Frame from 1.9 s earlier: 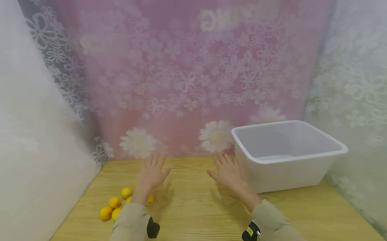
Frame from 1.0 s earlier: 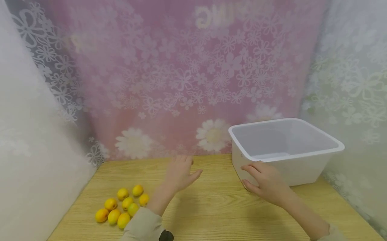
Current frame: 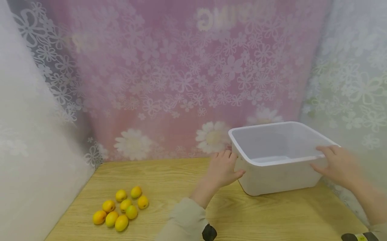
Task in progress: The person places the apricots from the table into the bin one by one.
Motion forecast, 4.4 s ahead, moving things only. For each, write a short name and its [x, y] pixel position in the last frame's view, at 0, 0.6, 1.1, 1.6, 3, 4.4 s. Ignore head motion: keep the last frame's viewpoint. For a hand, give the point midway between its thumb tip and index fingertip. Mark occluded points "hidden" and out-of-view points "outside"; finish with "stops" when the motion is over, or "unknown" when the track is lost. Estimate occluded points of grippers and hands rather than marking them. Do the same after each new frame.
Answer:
white plastic bin: [282, 158] [282, 158] [282, 157] [282, 158] [257, 163] [232, 168]
left hand: [243, 165] [252, 163] [255, 162] [256, 163] [224, 164] [196, 173]
right hand: [318, 158] [330, 159] [334, 156] [335, 158] unknown

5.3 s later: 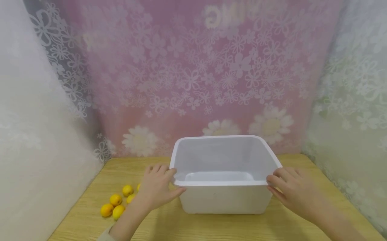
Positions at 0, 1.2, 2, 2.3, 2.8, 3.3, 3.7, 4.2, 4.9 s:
white plastic bin: [225, 175] [218, 185] stops
oval yellow apricot: [127, 217] [127, 217] [127, 217] [127, 217] [127, 217] [128, 216] [128, 216] [129, 215] [131, 195]
left hand: [185, 180] [172, 191] [148, 183] [140, 188] [136, 209] [135, 218] [135, 219] [137, 215] [136, 196]
right hand: [272, 185] [266, 200] [268, 203] stops

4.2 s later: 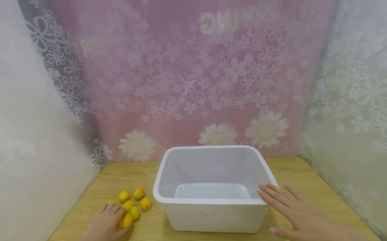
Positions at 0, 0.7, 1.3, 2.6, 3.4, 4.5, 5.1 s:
oval yellow apricot: [125, 221] [127, 200] [133, 182] [157, 151] [177, 149] [187, 192] [187, 192]
left hand: [134, 221] [132, 202] [138, 185] [163, 152] [181, 149] [149, 168] [149, 188]

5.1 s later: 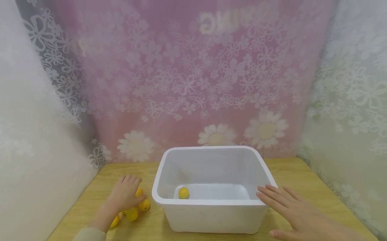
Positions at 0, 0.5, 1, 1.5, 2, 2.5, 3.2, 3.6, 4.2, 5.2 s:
yellow-orange apricot: [145, 205] [146, 204] [145, 205] [146, 205] [142, 198] [139, 183] [143, 162] [149, 153] [161, 149] [247, 198]
left hand: [148, 188] [150, 202] [151, 205] [150, 206] [147, 198] [145, 185] [148, 165] [155, 154] [167, 151] [170, 151]

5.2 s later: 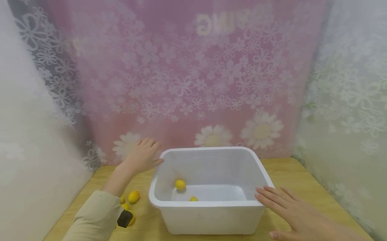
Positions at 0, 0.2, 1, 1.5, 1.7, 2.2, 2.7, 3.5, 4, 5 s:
yellow-orange apricot: [134, 197] [134, 197] [134, 197] [134, 197] [134, 197] [135, 196] [137, 196] [136, 193] [135, 182] [139, 166]
left hand: [166, 152] [159, 155] [143, 176] [142, 183] [141, 185] [140, 191] [142, 196] [141, 194] [140, 183] [145, 166]

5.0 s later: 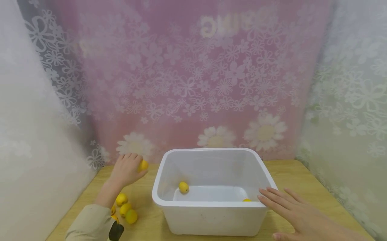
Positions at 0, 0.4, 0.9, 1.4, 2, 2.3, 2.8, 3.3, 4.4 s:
yellow-orange apricot: [143, 165] [148, 157] [158, 153] [169, 152] [180, 175] [186, 191] stops
left hand: [148, 166] [154, 158] [165, 154] [174, 154] [178, 152] [172, 154] [156, 161] [143, 174] [139, 210]

